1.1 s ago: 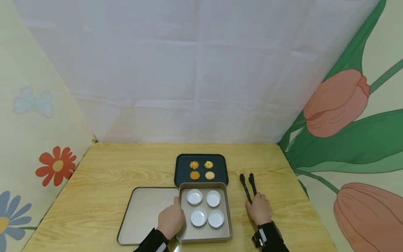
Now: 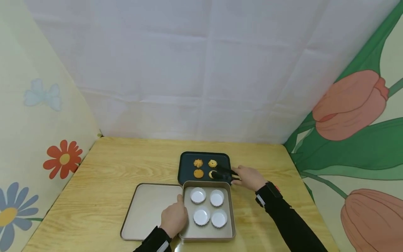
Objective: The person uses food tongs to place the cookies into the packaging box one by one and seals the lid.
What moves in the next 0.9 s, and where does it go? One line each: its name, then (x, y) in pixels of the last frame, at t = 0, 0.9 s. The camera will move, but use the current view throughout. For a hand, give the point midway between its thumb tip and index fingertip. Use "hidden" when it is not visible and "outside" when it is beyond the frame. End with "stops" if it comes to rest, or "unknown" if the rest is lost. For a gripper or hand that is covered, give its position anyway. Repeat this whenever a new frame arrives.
right hand: (227, 178) (218, 175)

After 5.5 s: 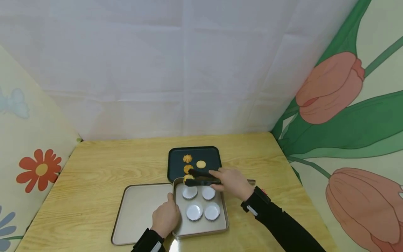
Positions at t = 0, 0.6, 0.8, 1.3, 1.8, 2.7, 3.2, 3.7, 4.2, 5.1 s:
black-tipped food tongs: (215, 180) (222, 184) (230, 187) (229, 188) (225, 161) (218, 160) (220, 161) (218, 161) (218, 160) (234, 196)
yellow swirl cookie: (189, 178) (199, 183) (208, 187) (208, 191) stops
pale round cookie: (201, 165) (201, 165) (201, 165) (201, 165) (201, 165) (201, 165) (201, 165) (202, 164) (202, 163) (211, 201)
right hand: (205, 180) (212, 187) (221, 189) (220, 188) (217, 162) (210, 163) (211, 163) (210, 162) (211, 164) (227, 200)

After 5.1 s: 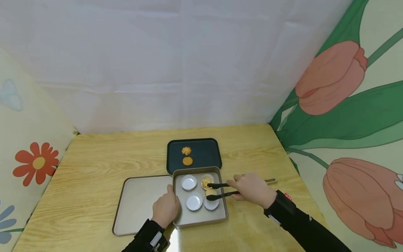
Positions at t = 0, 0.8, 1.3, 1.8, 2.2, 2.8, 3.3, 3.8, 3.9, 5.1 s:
black-tipped food tongs: (234, 188) (233, 193) (233, 195) (219, 154) (208, 156) (202, 156) (204, 155) (211, 174) (211, 177) (210, 149)
pale round cookie: (211, 193) (211, 199) (210, 204) stops
orange round cookie: (188, 161) (188, 161) (188, 161) (188, 161) (188, 161) (184, 160) (185, 156) (186, 176) (188, 179) (188, 184)
right hand: (226, 192) (225, 197) (225, 198) (208, 158) (199, 157) (193, 159) (195, 158) (201, 175) (202, 180) (201, 152)

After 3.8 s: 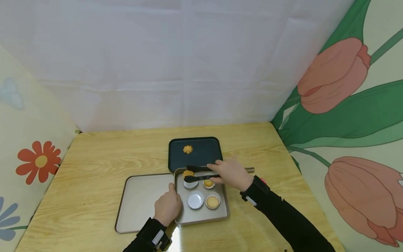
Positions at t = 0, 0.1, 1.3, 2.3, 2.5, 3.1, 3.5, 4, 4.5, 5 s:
black-tipped food tongs: (213, 173) (213, 175) (212, 148) (202, 145) (204, 146) (215, 148) (223, 184) (222, 194) stops
orange round cookie: (188, 174) (190, 178) (191, 183) stops
orange flower-shaped cookie: (188, 149) (188, 149) (188, 149) (187, 147) (187, 147) (190, 148) (192, 186) (195, 197) (195, 199) (197, 201)
right hand: (203, 174) (204, 178) (203, 151) (195, 149) (197, 150) (204, 152) (213, 187) (212, 198) stops

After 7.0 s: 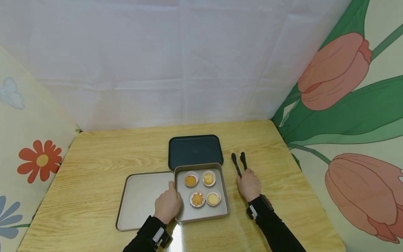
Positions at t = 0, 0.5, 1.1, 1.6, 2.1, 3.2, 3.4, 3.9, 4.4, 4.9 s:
square metal lid: (146, 201) (146, 201) (146, 201) (147, 201) (137, 193) (196, 159) (199, 173) (202, 189) (201, 192) (202, 193)
left hand: (169, 190) (167, 187) (164, 212) (166, 226) (148, 211) (157, 165) (163, 168) (169, 184) (169, 188) (169, 189)
right hand: (238, 177) (238, 176) (240, 175) (240, 176) (238, 168) (214, 154) (217, 157) (217, 177) (216, 181) (215, 181)

